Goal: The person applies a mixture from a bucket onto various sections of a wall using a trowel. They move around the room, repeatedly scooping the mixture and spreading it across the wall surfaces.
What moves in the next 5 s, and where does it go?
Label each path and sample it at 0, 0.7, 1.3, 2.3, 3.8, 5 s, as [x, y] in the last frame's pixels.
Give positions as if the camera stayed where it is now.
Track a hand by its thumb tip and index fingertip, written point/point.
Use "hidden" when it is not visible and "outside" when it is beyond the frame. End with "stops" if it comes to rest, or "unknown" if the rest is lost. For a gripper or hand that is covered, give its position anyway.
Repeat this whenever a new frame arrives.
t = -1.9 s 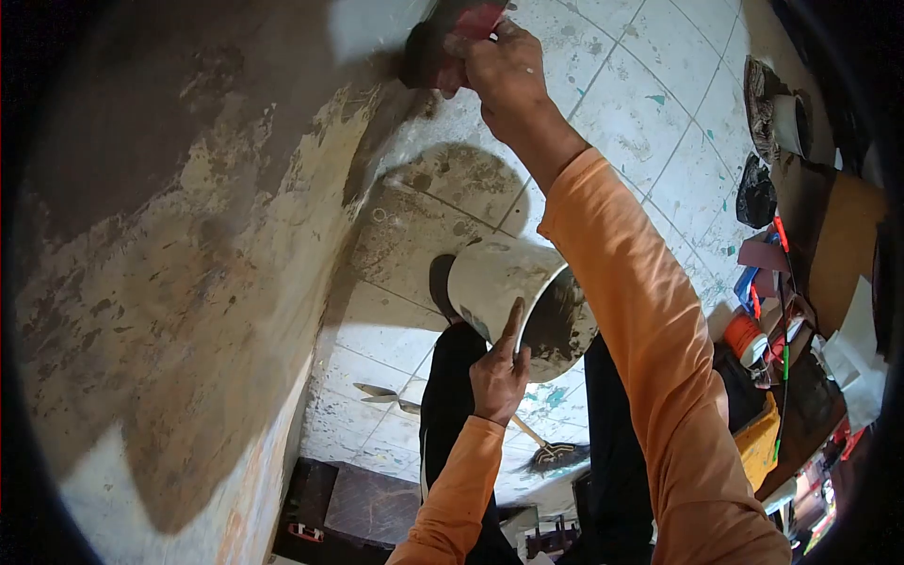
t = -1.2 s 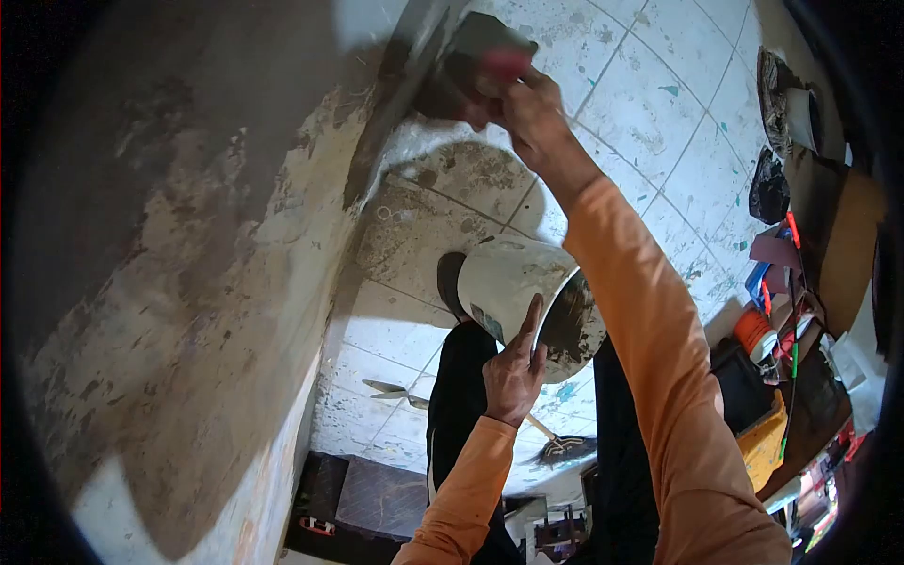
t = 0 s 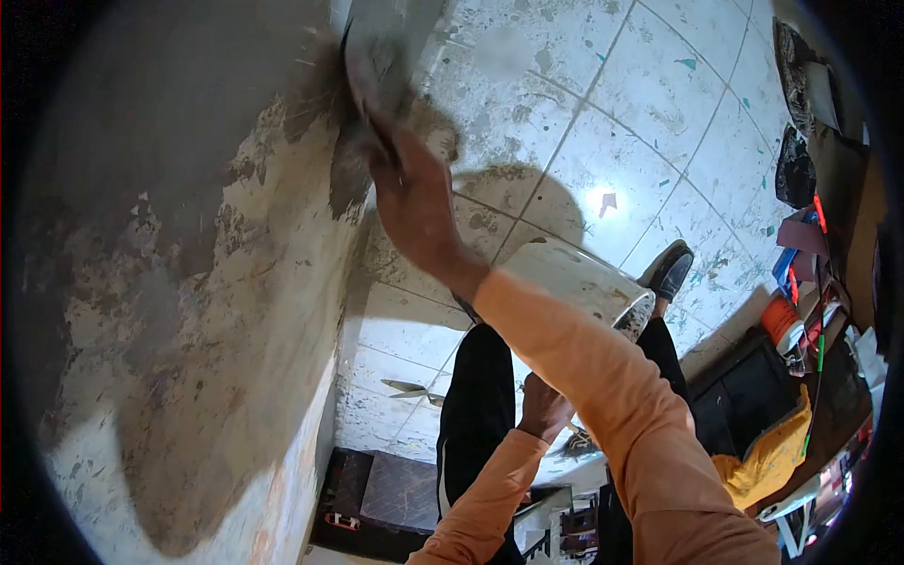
white plastic bucket: [582, 288] [575, 290] [591, 292] [551, 305] [611, 264] [548, 266]
flat trowel with red grip: [364, 82] [356, 89] [353, 54] [643, 265] [605, 270] [437, 6]
left hand: [584, 373]/[583, 353] [597, 365]/[593, 340] [586, 374]/[583, 349] [577, 355]/[578, 314] [566, 309]/[546, 268] [534, 315]/[502, 266]
right hand: [386, 146]/[378, 115] [376, 156]/[370, 119] [369, 121]/[372, 59] [660, 302]/[657, 270] [628, 282]/[617, 269] outside

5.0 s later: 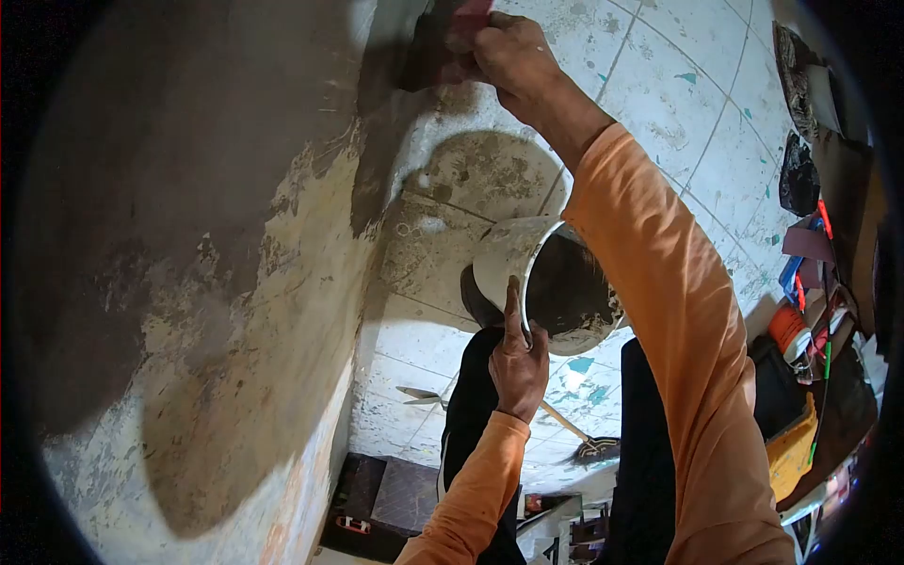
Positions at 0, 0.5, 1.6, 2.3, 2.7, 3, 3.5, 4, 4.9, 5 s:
flat trowel with red grip: [442, 45] [407, 46] [484, 69] [448, 13] [499, 22] [474, 28] [434, 39] [451, 10] [374, 138] [424, 148]
left hand: [536, 326]/[506, 283] [534, 326]/[505, 278] [538, 329]/[507, 278] [535, 329]/[505, 280] [536, 330]/[507, 278] [537, 327]/[508, 275] [538, 327]/[511, 275] [537, 329]/[510, 277] [526, 339]/[526, 307] [545, 343]/[509, 307]
right hand: [461, 33]/[451, 30] outside/[449, 2] [498, 93]/[490, 68] outside outside [498, 7]/[489, 13] outside/[444, 20] outside [388, 199]/[381, 156] [436, 194]/[427, 167]

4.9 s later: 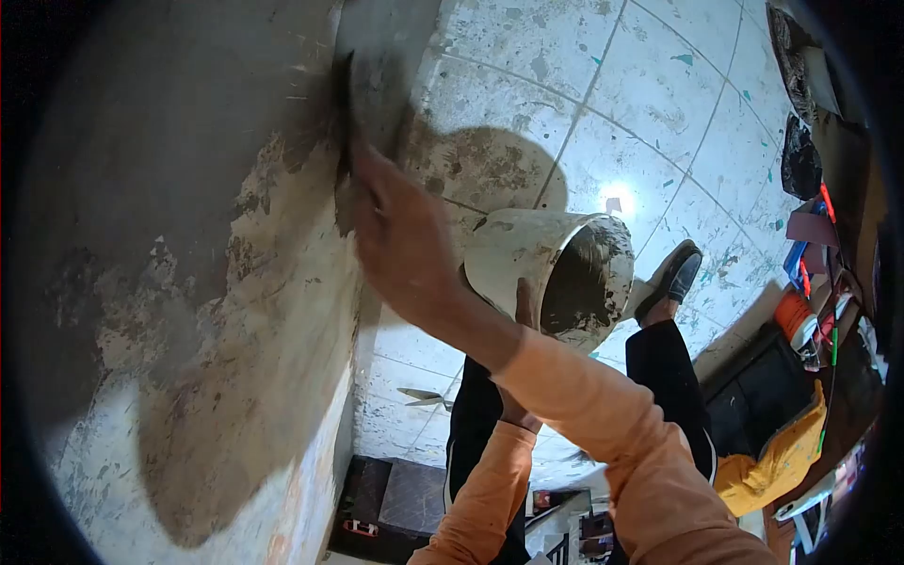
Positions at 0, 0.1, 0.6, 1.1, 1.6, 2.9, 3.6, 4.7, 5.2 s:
white plastic bucket: [554, 275] [559, 273] [559, 274] [554, 275] [555, 282] [586, 279] [556, 295] [549, 291] [550, 285]
flat trowel with red grip: [349, 124] [405, 133] [364, 154] [347, 166] [344, 177] [606, 298] [509, 167] [400, 188] [363, 127]
left hand: [527, 337]/[526, 303] [548, 340]/[507, 303] [546, 347]/[518, 318] [519, 364]/[546, 345] [563, 330]/[524, 288] [565, 336]/[540, 295] [546, 347]/[497, 322] [523, 363]/[485, 331] [536, 380]/[520, 342]
right hand: [366, 191]/[357, 144] [420, 183]/[410, 154] [395, 209]/[385, 193] [372, 234]/[361, 184] [359, 245]/[354, 211] [624, 291]/[610, 275] [551, 183]/[541, 157] [421, 231]/[422, 203] [387, 174]/[380, 138]

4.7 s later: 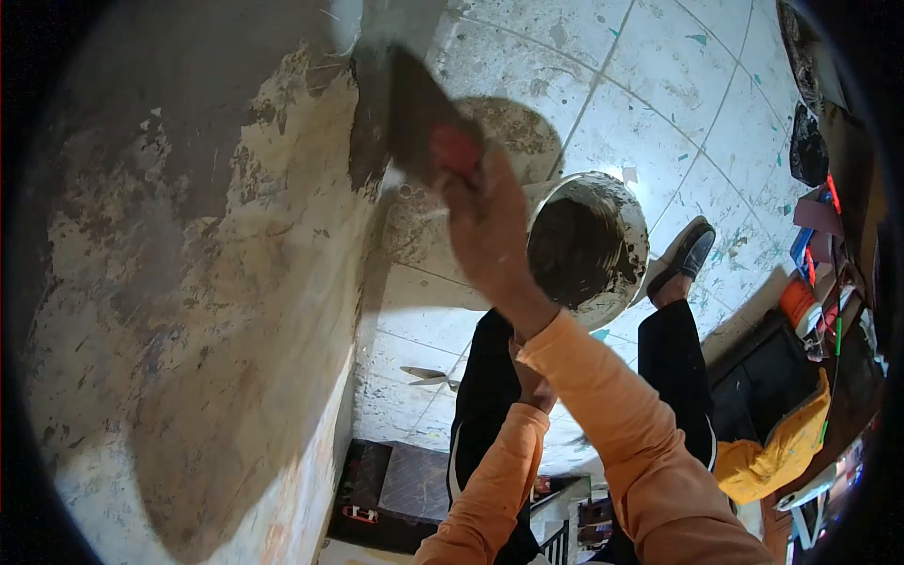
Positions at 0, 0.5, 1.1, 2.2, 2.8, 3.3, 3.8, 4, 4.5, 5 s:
white plastic bucket: [576, 250] [574, 246] [584, 236] [575, 245] [573, 234] [578, 232] [585, 230] [580, 242] [581, 238] [581, 246]
flat trowel with red grip: [428, 124] [389, 63] [416, 84] [410, 143] [368, 94] [381, 68] [466, 121] [395, 123] [440, 125] [414, 171]
left hand: [549, 327]/[507, 293] [562, 347]/[541, 307] [578, 322]/[534, 289] [539, 329]/[533, 299] [579, 319]/[519, 280] [573, 316]/[524, 278] [577, 315]/[534, 273] [538, 332]/[546, 319] [573, 333]/[553, 314] [552, 309]/[515, 270]
right hand: [449, 171]/[451, 142] [412, 113]/[406, 75] [430, 118]/[423, 103] [425, 184]/[413, 175] [382, 141]/[375, 137] [385, 102]/[383, 82] [467, 125]/[463, 138] [389, 145]/[394, 143] [446, 125]/[433, 142] [434, 207]/[425, 210]

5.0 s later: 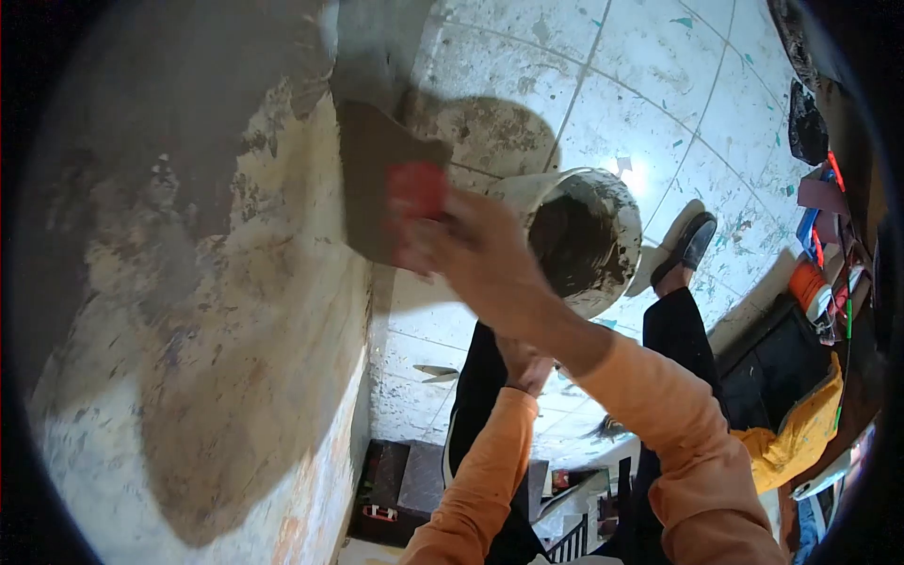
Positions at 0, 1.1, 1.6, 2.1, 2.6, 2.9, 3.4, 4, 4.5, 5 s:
white plastic bucket: [571, 240] [563, 238] [554, 253] [525, 271] [508, 275] [512, 289] [503, 288] [496, 279] [492, 284] [499, 288]
flat trowel with red grip: [393, 184] [487, 205] [505, 239] [544, 246] [474, 73] [437, 62] [364, 81] [455, 86] [422, 99] [449, 51]
left hand: [545, 302]/[507, 266] [539, 274]/[500, 238] [524, 291]/[486, 259] [488, 308]/[455, 276] [471, 332]/[434, 305] [473, 339]/[436, 315] [468, 344]/[426, 319] stops
right hand: [411, 215]/[407, 218] [510, 207]/[507, 200] [528, 239]/[520, 241] [567, 223]/[554, 220] [491, 66]/[489, 67] [445, 68]/[446, 71] [353, 118]/[365, 99] [455, 77]/[456, 90] [425, 105]/[418, 104] [459, 53]/[452, 48]

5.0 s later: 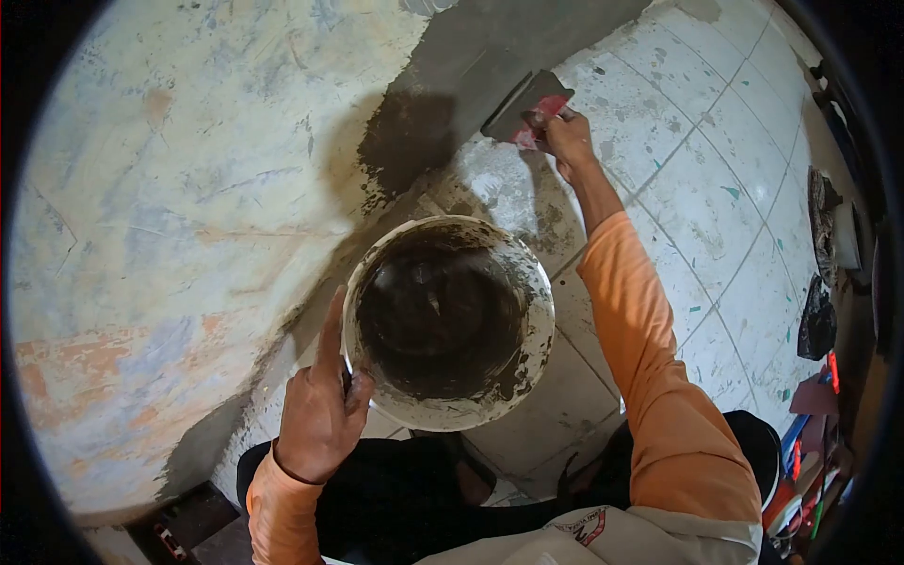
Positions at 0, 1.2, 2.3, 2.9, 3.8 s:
white plastic bucket: [448, 323] [450, 319] [434, 366] [446, 382] [440, 375]
flat trowel with red grip: [527, 110] [509, 81] [527, 115] [505, 7] [473, 138]
left hand: [359, 378]/[330, 290] [362, 379]/[328, 291] [337, 399]/[330, 327] [361, 396]/[354, 329] [346, 391]/[347, 322]
right hand: [535, 115]/[530, 111] [510, 80]/[505, 85] [531, 117]/[527, 122] [534, 9]/[526, 8] [473, 134]/[466, 136]

